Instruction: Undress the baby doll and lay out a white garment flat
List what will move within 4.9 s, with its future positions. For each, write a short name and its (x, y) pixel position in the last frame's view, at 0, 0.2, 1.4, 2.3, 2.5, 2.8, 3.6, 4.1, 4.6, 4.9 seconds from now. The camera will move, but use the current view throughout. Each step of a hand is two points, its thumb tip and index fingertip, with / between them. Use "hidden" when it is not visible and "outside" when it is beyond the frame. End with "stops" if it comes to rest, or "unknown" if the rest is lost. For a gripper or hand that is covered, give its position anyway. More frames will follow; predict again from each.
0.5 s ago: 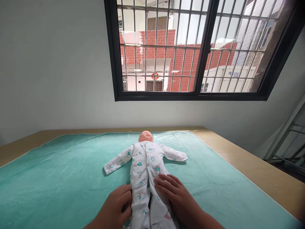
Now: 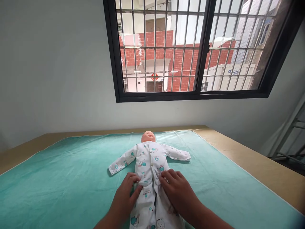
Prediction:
left hand: (141, 185)/(141, 184) (140, 185)/(142, 186) (110, 162)/(106, 165) (113, 160)/(109, 160) (114, 161)/(112, 161) (113, 162)/(113, 162) (106, 162)/(104, 159) (106, 160)/(105, 159) (108, 163)/(106, 159) (113, 164)/(110, 163)
right hand: (164, 184)/(159, 182) (160, 180)/(159, 185) (188, 152)/(189, 153) (189, 152)/(188, 150) (188, 152)/(186, 152) (185, 153)/(184, 153) (190, 150)/(190, 148) (189, 152)/(190, 143) (189, 153)/(187, 147) (187, 153)/(186, 148)

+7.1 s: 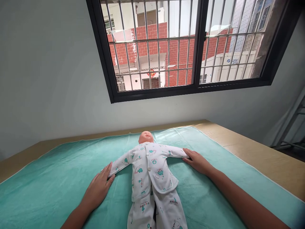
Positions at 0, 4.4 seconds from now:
left hand: (113, 175)/(111, 163) (195, 211)/(180, 171)
right hand: (183, 158)/(180, 150) (259, 212)/(243, 181)

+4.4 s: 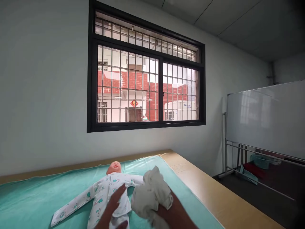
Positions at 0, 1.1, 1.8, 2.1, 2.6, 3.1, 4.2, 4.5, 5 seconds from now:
plain white garment: (152, 194) (152, 181) stops
left hand: (126, 211)/(126, 188) (97, 182)/(101, 179) (109, 173)/(114, 172) (110, 174)/(114, 173) (110, 175)/(114, 173) (111, 174)/(115, 174) (111, 175)/(116, 174) (111, 175)/(114, 174) (111, 174)/(115, 168)

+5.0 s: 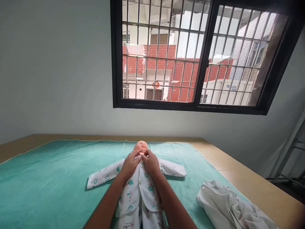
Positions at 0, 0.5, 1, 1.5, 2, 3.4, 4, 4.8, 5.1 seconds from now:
left hand: (140, 156)/(143, 150) (140, 158)/(143, 151) (138, 157)/(141, 153) (136, 156)/(134, 161) (136, 162)/(140, 158) (138, 171)/(141, 165) (138, 171)/(142, 165) (138, 173)/(143, 167) (140, 172)/(144, 169)
right hand: (144, 156)/(145, 157) (145, 155)/(145, 156) (147, 155)/(146, 153) (150, 156)/(147, 158) (150, 160)/(145, 159) (145, 170)/(145, 173) (146, 170)/(145, 174) (147, 168)/(146, 171) (147, 168)/(145, 171)

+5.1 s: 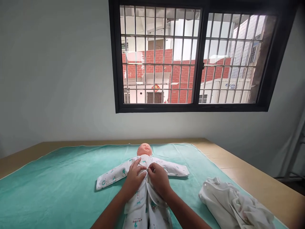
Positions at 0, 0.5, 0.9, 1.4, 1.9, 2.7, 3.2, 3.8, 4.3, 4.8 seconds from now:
right hand: (151, 170)/(149, 172) (151, 171)/(149, 173) (153, 171)/(152, 174) (158, 176)/(158, 179) (147, 190)/(150, 188) (149, 187)/(146, 189) (150, 188)/(148, 190) (149, 184)/(149, 190) (154, 180)/(155, 185) (160, 174)/(162, 181)

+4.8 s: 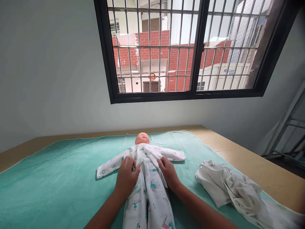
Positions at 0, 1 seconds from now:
left hand: (136, 166)/(135, 171) (107, 165)/(107, 163)
right hand: (158, 161)/(161, 167) (186, 159)/(191, 166)

